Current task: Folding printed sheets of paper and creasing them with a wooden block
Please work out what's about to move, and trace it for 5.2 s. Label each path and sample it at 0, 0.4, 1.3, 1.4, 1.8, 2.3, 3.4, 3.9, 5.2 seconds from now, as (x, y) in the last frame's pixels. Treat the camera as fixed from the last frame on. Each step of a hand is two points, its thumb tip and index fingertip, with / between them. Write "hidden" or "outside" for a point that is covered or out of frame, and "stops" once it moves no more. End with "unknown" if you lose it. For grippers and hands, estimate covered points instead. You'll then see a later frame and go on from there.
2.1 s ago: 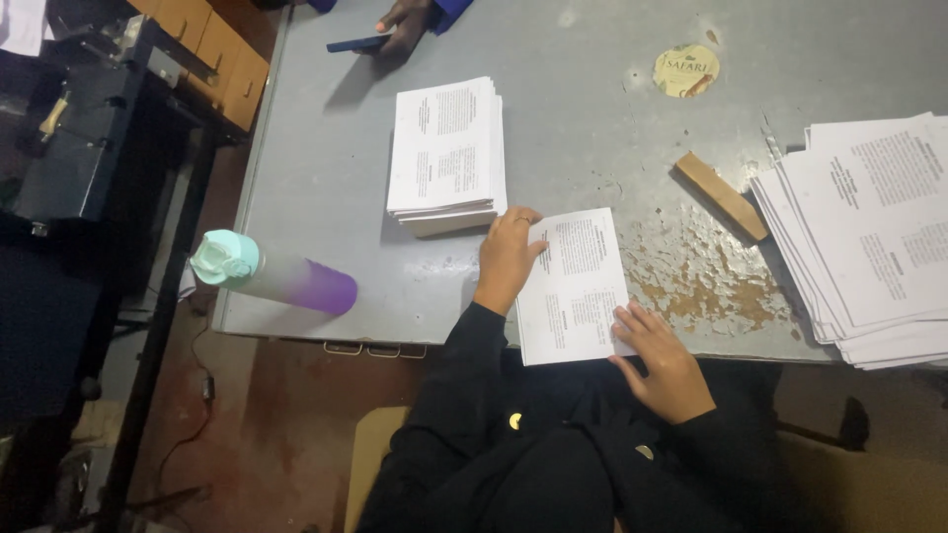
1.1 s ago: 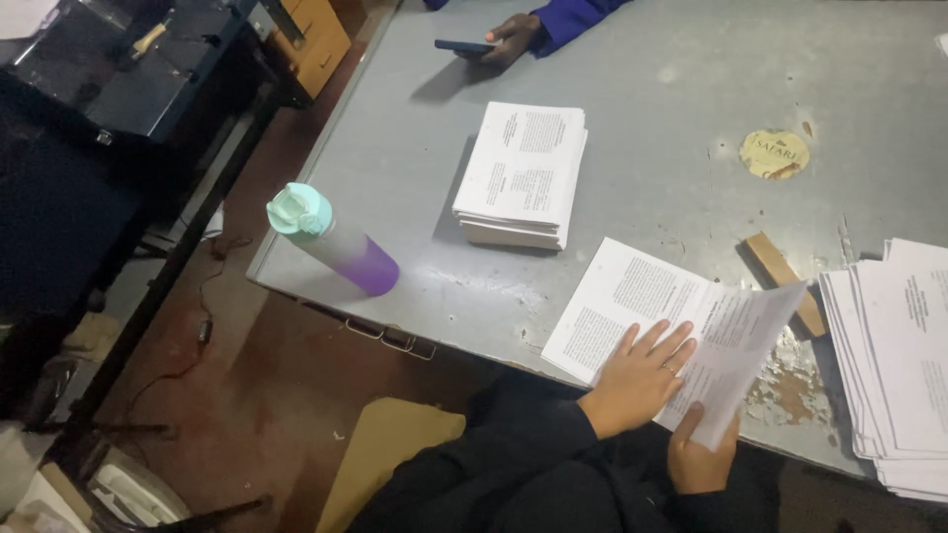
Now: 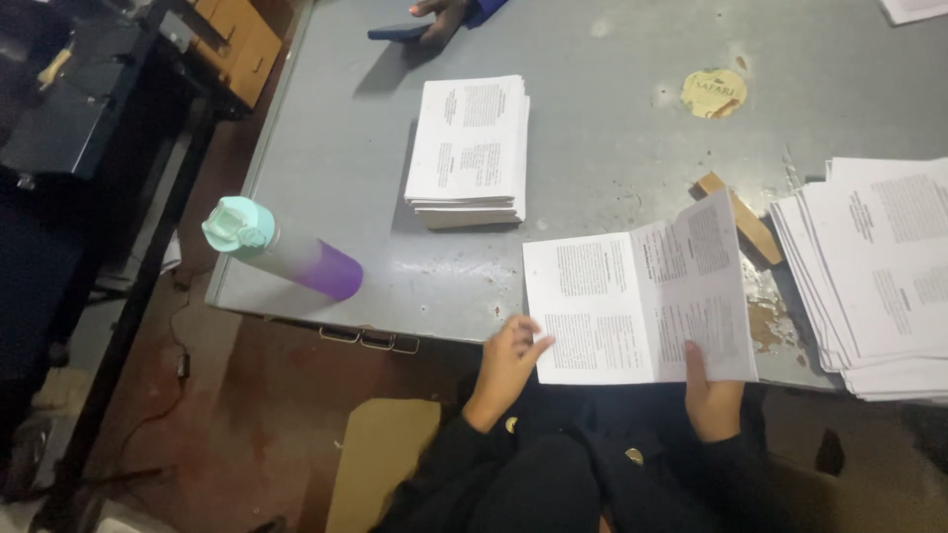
folded printed sheet: (640, 303) (604, 297) (602, 305) (603, 304) (606, 313) (608, 320) (615, 323) (607, 321) (601, 327)
left hand: (551, 338)/(540, 333) (559, 310)/(556, 289) (556, 304)/(544, 297) (556, 306)/(544, 296) (554, 321)/(541, 312) (546, 326)/(535, 322) (541, 334)/(533, 334) (535, 333)/(524, 335) (525, 344)/(511, 345)
right hand: (691, 344)/(713, 313) (659, 346)/(653, 317) (610, 384)/(606, 341) (610, 387)/(607, 344) (641, 344)/(667, 319) (660, 340)/(665, 328) (678, 349)/(682, 338) (671, 353)/(691, 345) (686, 359)/(703, 357)

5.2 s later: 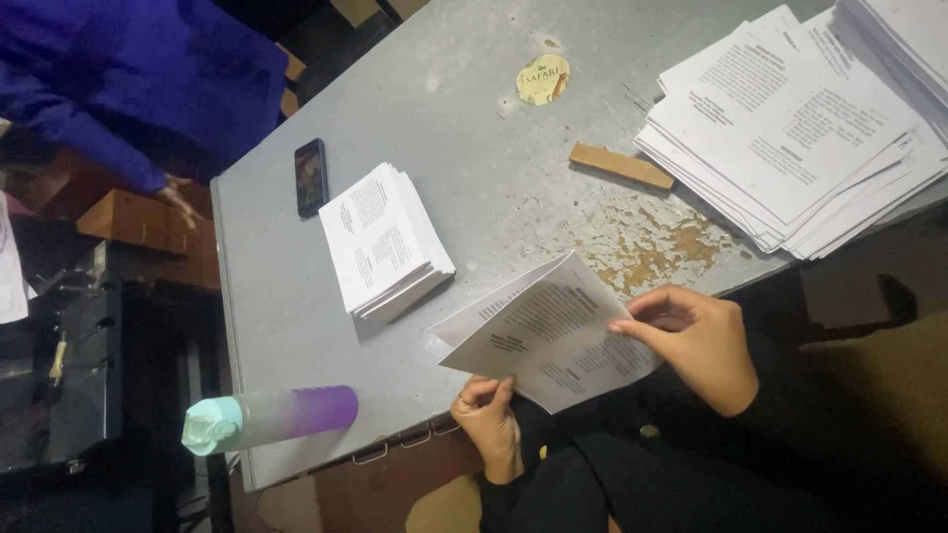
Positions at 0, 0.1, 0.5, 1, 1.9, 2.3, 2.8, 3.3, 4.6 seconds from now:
folded printed sheet: (550, 333) (550, 333) (549, 335) (551, 336) (559, 336) (567, 328) (565, 331) (544, 284) (540, 280)
left hand: (512, 379)/(499, 388) (511, 379)/(499, 387) (509, 378)/(498, 387) (509, 379)/(498, 388) (513, 378)/(500, 384) (520, 362)/(511, 364) (521, 361)/(509, 362) (497, 318)/(491, 316) (498, 309)/(486, 303)
right hand: (611, 329)/(625, 319) (612, 328)/(625, 319) (617, 329)/(627, 323) (612, 346)/(625, 328) (628, 330)/(631, 328) (628, 317)/(631, 312) (629, 331)/(630, 313) (596, 269)/(601, 260) (585, 260)/(591, 247)

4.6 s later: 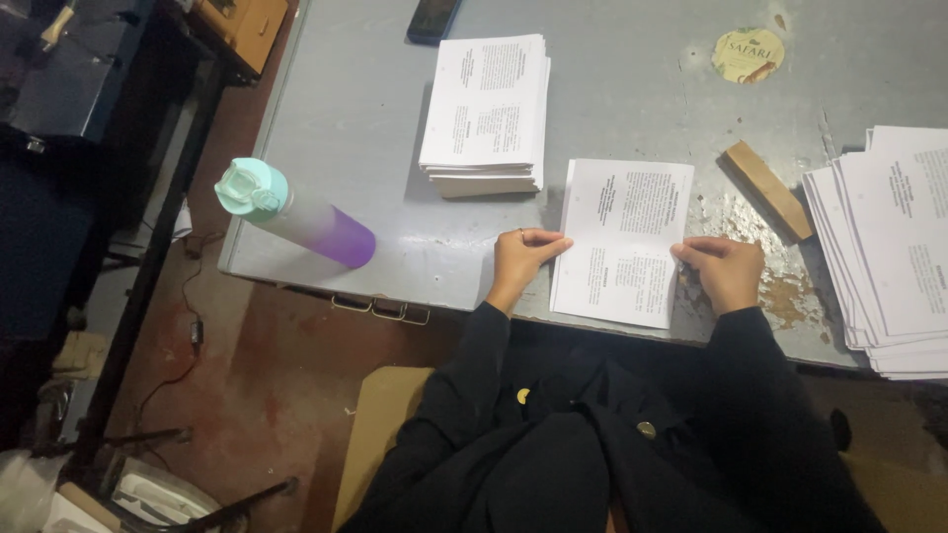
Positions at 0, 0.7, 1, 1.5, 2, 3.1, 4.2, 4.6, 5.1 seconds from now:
folded printed sheet: (622, 241) (619, 241) (618, 249) (619, 248) (619, 251) (618, 248) (616, 251) (614, 266) (917, 265)
wooden block: (767, 191) (767, 191) (767, 191) (767, 191) (767, 191) (716, 279) (771, 280) (751, 255) (751, 255)
left hand: (570, 244)/(559, 232) (579, 249)/(586, 228) (619, 281)/(643, 265) (634, 301)/(652, 275) (637, 299)/(650, 276) (646, 287)/(639, 259) (644, 290)/(638, 257) (561, 226)/(565, 224) (537, 224)/(544, 219)
right hand: (672, 249)/(685, 241) (673, 253)/(681, 247) (673, 256)/(683, 252) (696, 239)/(704, 237) (669, 249)/(672, 249) (697, 275)/(672, 259) (747, 291)/(726, 264) (605, 358)/(605, 311) (905, 401)/outside

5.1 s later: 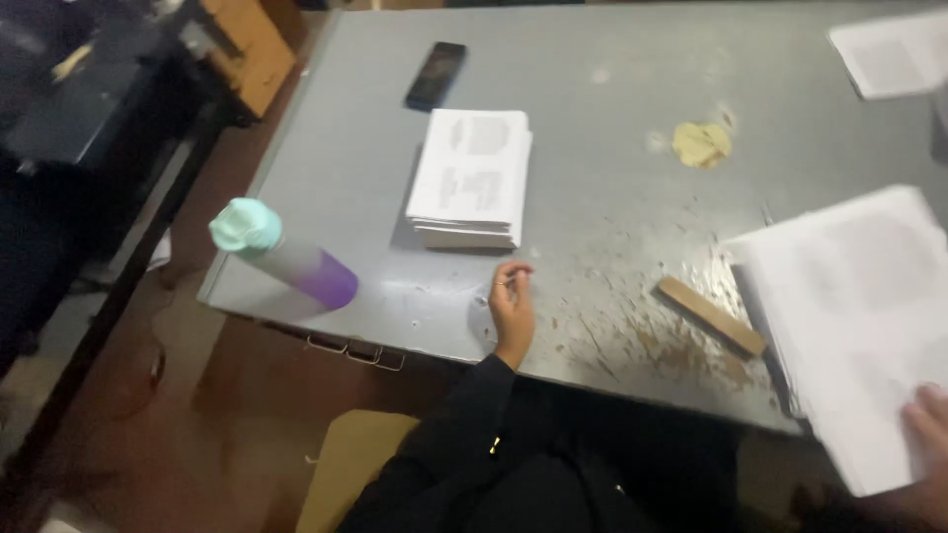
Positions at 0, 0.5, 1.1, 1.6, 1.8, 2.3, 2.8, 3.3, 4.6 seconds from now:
wooden block: (711, 315) (708, 313) (643, 244) stops
bundle of folded printed sheets: (844, 355) (844, 355) (854, 331) (809, 339) (756, 360) (719, 434) (720, 337) (666, 301) (660, 299)
left hand: (519, 273)/(526, 269) (693, 363)/(715, 317) (638, 257)/(672, 237) (725, 342)/(719, 334) (708, 347)/(694, 316) (668, 400)/(668, 344) (646, 351)/(643, 324) (646, 337)/(596, 225) (629, 327)/(590, 275)
right hand: (857, 464)/(896, 423) (898, 361)/(912, 348) (859, 326)/outside (818, 351)/(891, 338) (767, 385)/(834, 377) (742, 460)/(770, 450) (733, 394)/(764, 377) (711, 340)/(779, 250) (807, 332)/(766, 251)

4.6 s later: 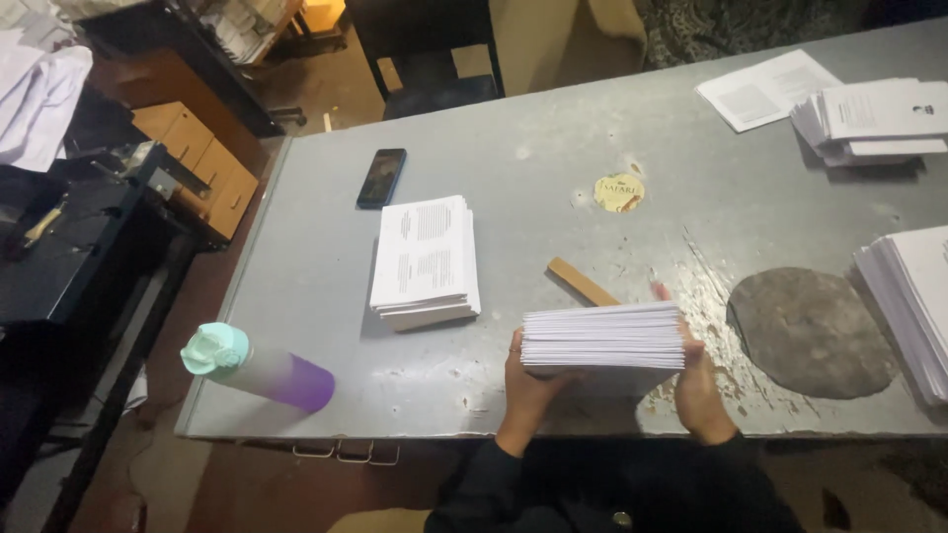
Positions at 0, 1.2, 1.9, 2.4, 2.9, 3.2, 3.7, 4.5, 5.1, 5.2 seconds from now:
bundle of folded printed sheets: (603, 341) (602, 341) (645, 428) (743, 464) outside outside outside outside outside outside
left hand: (585, 373)/(541, 332) (559, 374)/(540, 366) (600, 433)/(591, 396) (649, 434)/(654, 402) (588, 360)/(592, 359) (592, 364)/(597, 363) (598, 365)/(602, 365) (597, 364)/(604, 363) (603, 365)/(607, 364) (607, 368)/(611, 368)
right hand: (707, 347)/(670, 281) (646, 392)/(643, 362) (735, 377)/(681, 380) (757, 459)/(739, 423) outside outside outside outside (911, 337)/outside (838, 340)/(888, 328)

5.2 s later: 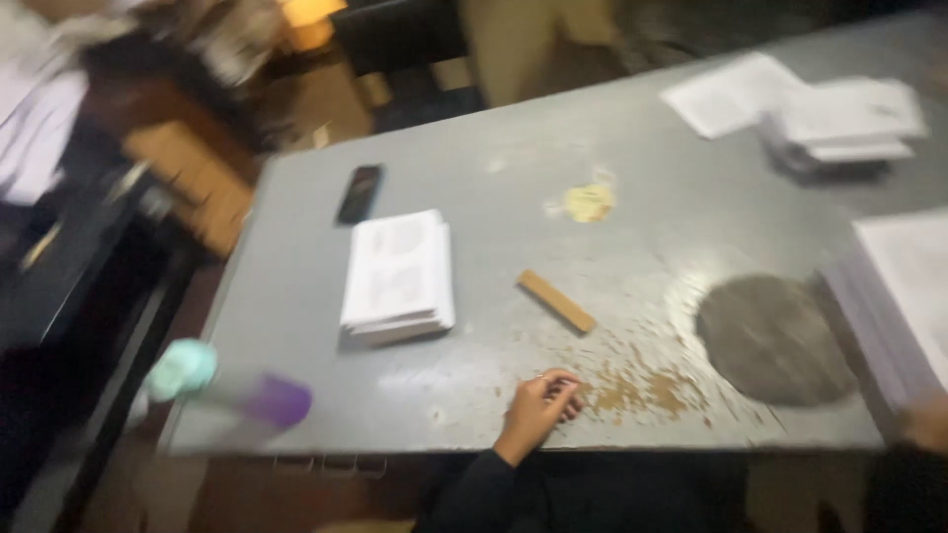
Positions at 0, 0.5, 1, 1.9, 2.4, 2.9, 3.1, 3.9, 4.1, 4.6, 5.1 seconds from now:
wooden block: (557, 301) (557, 301) (569, 306) (666, 326) stops
folded printed sheet: hidden (367, 271) (370, 272) (488, 385) (508, 405) (509, 403) (557, 377) (521, 384) (518, 388) (499, 413) (527, 393)
left hand: (575, 388)/(579, 387) (528, 378)/(533, 373) (411, 297)/(394, 287) (542, 465)/(526, 436) (503, 386)/(471, 338) (517, 386)/(509, 368) (579, 434)/(578, 389) (573, 437)/(569, 387) (568, 453)/(567, 411) (473, 459)/(465, 467) (480, 399)/(488, 381)
right hand: (809, 361)/(860, 348) (613, 378)/(616, 329) (581, 343)/(582, 331) (611, 394)/(600, 374) (551, 472)/(543, 435) (533, 483)/(550, 416) (598, 426)/(600, 416) (603, 415)/(623, 389) (598, 436)/(587, 400) (572, 435)/(551, 413) (565, 446)/(540, 429)

